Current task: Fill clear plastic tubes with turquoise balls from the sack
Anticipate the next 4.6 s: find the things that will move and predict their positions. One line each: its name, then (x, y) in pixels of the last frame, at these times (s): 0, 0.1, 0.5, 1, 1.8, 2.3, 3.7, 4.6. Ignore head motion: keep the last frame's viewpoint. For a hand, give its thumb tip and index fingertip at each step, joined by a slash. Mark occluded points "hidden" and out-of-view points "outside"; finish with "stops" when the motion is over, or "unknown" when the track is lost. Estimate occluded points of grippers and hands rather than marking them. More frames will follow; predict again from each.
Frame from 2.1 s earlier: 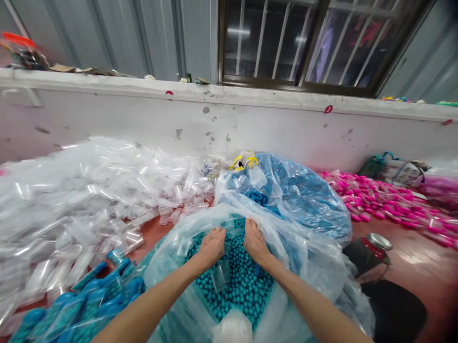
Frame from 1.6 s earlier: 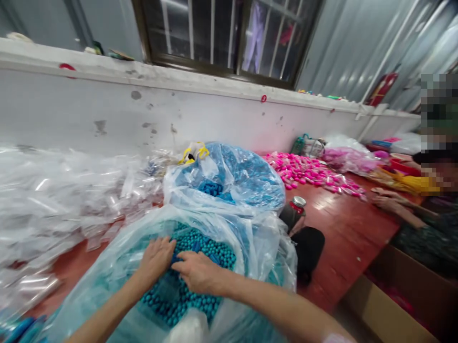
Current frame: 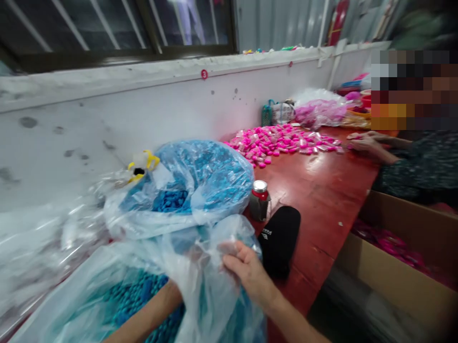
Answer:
translucent plastic sack of turquoise balls: (157, 300) (151, 316) outside outside (163, 340) stops
handful of blue caps: hidden (145, 292) (121, 331) (121, 331) (121, 331) (121, 331) (121, 331) hidden
right hand: (223, 255)/(220, 249) (228, 254)/(229, 240) (181, 333)/outside (176, 278)/(173, 273) (160, 304)/(157, 294) (155, 334)/(155, 321) (164, 325)/(164, 314) outside

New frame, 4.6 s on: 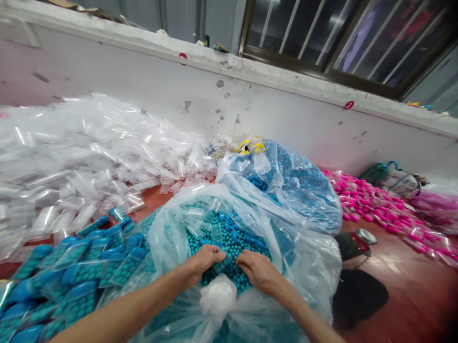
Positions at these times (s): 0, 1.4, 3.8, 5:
left hand: (230, 256)/(221, 260) (225, 252)/(228, 243) (218, 236)/(224, 236) (221, 253)/(226, 246)
right hand: (240, 262)/(237, 269) (230, 250)/(222, 257) (220, 251)/(213, 248) (246, 256)/(243, 250)

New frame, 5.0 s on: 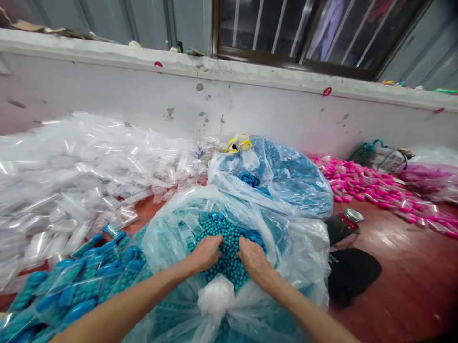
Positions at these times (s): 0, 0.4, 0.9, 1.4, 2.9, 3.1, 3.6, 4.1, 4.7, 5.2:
clear plastic tube: (217, 252) (218, 254) (227, 251) (228, 251) (231, 249) (229, 249) (230, 249) (228, 255) (225, 258) (221, 258)
blue tube cap: hidden hidden hidden hidden hidden hidden hidden (231, 245) (225, 243) (220, 243)
left hand: (215, 254)/(221, 246) (215, 260)/(218, 250) (225, 261)/(227, 246) (230, 255)/(226, 233) (232, 242)/(230, 239) (231, 241)/(230, 240) (235, 249)/(230, 235) (232, 248)/(229, 241) (231, 245)/(230, 237) (226, 247)/(226, 244)
right hand: (240, 253)/(238, 248) (244, 247)/(239, 241) (233, 257)/(227, 249) (232, 249)/(224, 239) (239, 235)/(234, 234) (245, 237)/(240, 231) (235, 241)/(228, 246) (238, 247)/(232, 237) (216, 271)/(223, 233) (210, 275)/(219, 236)

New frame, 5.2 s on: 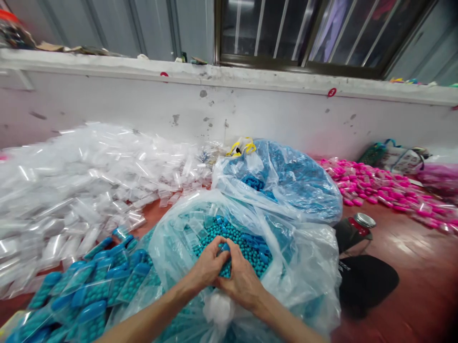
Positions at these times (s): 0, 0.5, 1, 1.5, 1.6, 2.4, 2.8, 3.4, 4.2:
clear plastic tube: (225, 263) (184, 269) (140, 275) stops
blue tube cap: (224, 248) (188, 254) (150, 260) stops
clear plastic tube: hidden hidden (202, 233) (224, 246) (225, 248) (226, 263) (233, 254) (226, 258) (229, 252)
left hand: (231, 252)/(231, 248) (165, 238)/(176, 231) (194, 231)/(201, 230) (212, 243)/(220, 239) (208, 242)/(214, 241) (224, 265)/(226, 265) (241, 257)/(237, 258) (233, 256)/(228, 258) (234, 250)/(232, 249)
right hand: (216, 279)/(224, 240) (230, 269)/(224, 260) (204, 235)/(205, 232) (229, 241)/(230, 249) (236, 248)/(237, 254) (257, 246)/(252, 243) (253, 245)/(249, 239) (255, 249)/(253, 251) (244, 249)/(241, 246)

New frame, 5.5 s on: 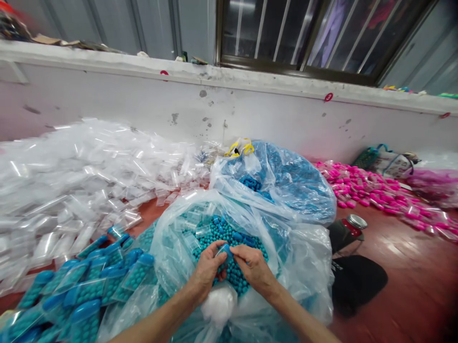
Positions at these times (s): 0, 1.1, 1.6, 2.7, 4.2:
clear plastic tube: (223, 259) (224, 262) (152, 256) hidden hidden
blue tube cap: (225, 249) (224, 248) (160, 247) hidden hidden
left hand: (230, 250)/(227, 243) (231, 249)/(228, 246) (160, 248)/(164, 240) (224, 252)/(227, 255) (233, 255)/(233, 236)
right hand: (235, 255)/(225, 257) (214, 274)/(221, 242) (242, 251)/(236, 244) (252, 248)/(247, 241) (239, 247)/(231, 244)

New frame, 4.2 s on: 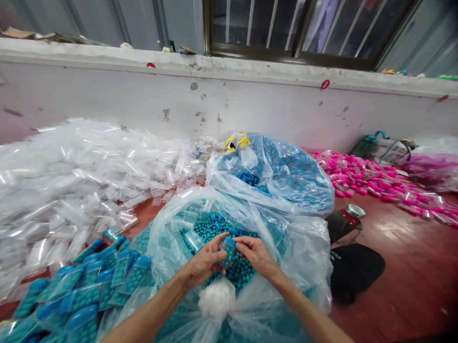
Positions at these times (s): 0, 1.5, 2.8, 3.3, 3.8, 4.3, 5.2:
clear plastic tube: (228, 252) (224, 257) (224, 262) (224, 261) (221, 266) (115, 272) (117, 276)
blue tube cap: hidden (227, 246) (224, 248) (223, 247) (221, 252) (116, 254) (124, 258)
clear plastic tube: (192, 241) (192, 241) (192, 241) (192, 241) (192, 241) (192, 241) (217, 247)
left hand: (230, 252)/(231, 233) (225, 250)/(226, 239) (231, 250)/(231, 242) (226, 250)/(226, 241) (224, 256)/(223, 251) (118, 252)/(121, 238) (190, 245)/(205, 232)
right hand: (237, 244)/(229, 241) (235, 238)/(235, 230) (220, 276)/(217, 245) (217, 278)/(219, 240) (210, 285)/(217, 245) (222, 265)/(217, 254) (222, 256)/(221, 253)

